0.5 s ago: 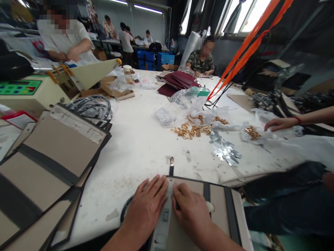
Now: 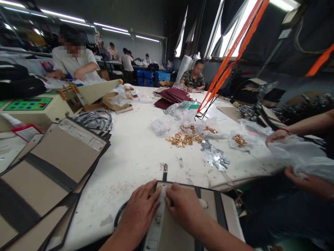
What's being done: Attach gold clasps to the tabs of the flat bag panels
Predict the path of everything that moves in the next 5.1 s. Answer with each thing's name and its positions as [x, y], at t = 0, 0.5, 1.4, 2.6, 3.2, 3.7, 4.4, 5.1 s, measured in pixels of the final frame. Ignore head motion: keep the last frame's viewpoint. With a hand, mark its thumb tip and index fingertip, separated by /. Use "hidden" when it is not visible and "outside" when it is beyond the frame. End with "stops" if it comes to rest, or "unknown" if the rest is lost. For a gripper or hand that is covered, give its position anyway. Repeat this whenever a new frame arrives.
beige bag panel with black stripes and handles: [197, 224] [192, 220] [187, 227] [188, 240] [186, 244] [188, 242] [194, 237] [193, 236]
small hand tool with worn handle: [201, 204] [222, 166] hidden [193, 210] [188, 223] hidden hidden [179, 190]
small silver backing plate: hidden hidden hidden [169, 191] [160, 195] [160, 195] [161, 192] [160, 201]
left hand: [156, 200]/[161, 187] [155, 200]/[161, 187] [158, 206]/[161, 190] [159, 207]/[161, 190] [159, 208]/[160, 191] [159, 207]/[160, 190] [161, 194]/[156, 197] [162, 193]/[154, 195]
right hand: [171, 197]/[168, 196] [218, 165]/[218, 164] unknown

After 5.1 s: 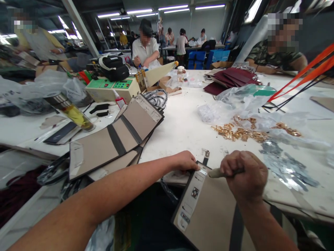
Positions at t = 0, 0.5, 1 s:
beige bag panel with black stripes and handles: [227, 220] [226, 216] [223, 213]
small hand tool with worn handle: [225, 172] [204, 168] [200, 161]
right hand: [235, 153]/[238, 170] [207, 147]/[211, 165] [200, 144]/[206, 162]

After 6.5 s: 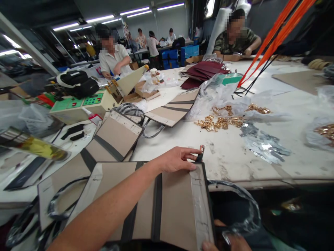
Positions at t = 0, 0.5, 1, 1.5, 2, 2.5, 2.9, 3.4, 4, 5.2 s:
beige bag panel with black stripes and handles: [142, 206] [142, 204] [141, 204] [141, 201] [139, 200] [137, 196] [137, 190] [139, 192] [140, 195] [140, 204]
small hand tool with worn handle: hidden [238, 223] [246, 200] [246, 200] [242, 194] [233, 170] [226, 152] [262, 145] [272, 145] [198, 163]
left hand: [199, 170]/[203, 153] [197, 169]/[199, 157] [190, 180]/[194, 171] [192, 186]/[194, 170] [191, 184]/[194, 170] [188, 183]/[192, 168] [188, 182]/[192, 168] [188, 182]/[192, 168] [188, 183]/[192, 169] [191, 188]/[192, 169]

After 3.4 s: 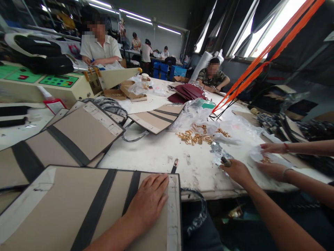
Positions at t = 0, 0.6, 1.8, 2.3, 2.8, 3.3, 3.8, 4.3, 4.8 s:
beige bag panel with black stripes and handles: [104, 208] [106, 212] [102, 224] [101, 211] [106, 198] [111, 195] [104, 205] [101, 220] [102, 225]
small hand tool with worn handle: [226, 162] [232, 163] [178, 175] [177, 176] [213, 153] [217, 148] [216, 149] [222, 164] [182, 202]
square silver backing plate: hidden hidden hidden hidden hidden hidden hidden [206, 159] [173, 211]
left hand: [165, 195]/[171, 179] [164, 196]/[171, 180] [168, 200]/[172, 180] [163, 198]/[169, 179] [163, 194]/[170, 178] [162, 193]/[170, 177] [161, 196]/[169, 179] [165, 199]/[171, 180] [170, 202]/[172, 183]
right hand: [221, 164]/[223, 166] [226, 166]/[228, 170] [174, 183]/[177, 186] [175, 182]/[175, 181] [207, 155]/[205, 152] [211, 150]/[216, 153] [211, 151]/[215, 155] [207, 158]/[209, 160] [173, 212]/[176, 215]

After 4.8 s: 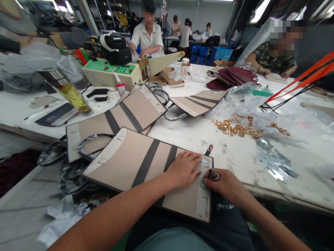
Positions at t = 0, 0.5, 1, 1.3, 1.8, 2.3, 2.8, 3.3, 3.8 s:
small hand tool with worn handle: [214, 176] [210, 178] [243, 178] [236, 158] [219, 149] [218, 144] [212, 145] [217, 149] [218, 149]
left hand: [201, 173]/[204, 159] [201, 172]/[205, 159] [201, 172]/[205, 158] [201, 171]/[205, 157] [200, 171]/[204, 156] [200, 172]/[204, 157] [200, 173]/[202, 160] [200, 173]/[203, 158] [204, 198]/[206, 169]
right hand: [204, 180]/[206, 183] [205, 181]/[207, 184] [227, 162]/[232, 174] [239, 142]/[239, 155] [212, 141]/[214, 155] [208, 136]/[211, 150] [197, 142]/[204, 155] [209, 142]/[212, 155] [209, 141]/[212, 154]

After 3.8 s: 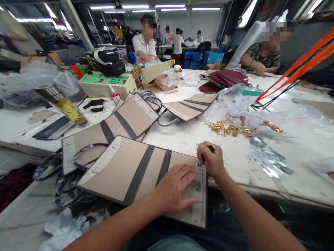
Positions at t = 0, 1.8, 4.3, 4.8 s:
beige bag panel with black stripes and handles: [146, 178] [148, 177] [112, 152] [210, 204]
small hand tool with worn handle: [208, 152] [206, 171] hidden hidden
left hand: [198, 202]/[199, 173] [194, 224]/[200, 188] [48, 134]/[71, 122] [224, 210]/[215, 163]
right hand: [199, 145]/[203, 158] [199, 162]/[202, 177] unknown

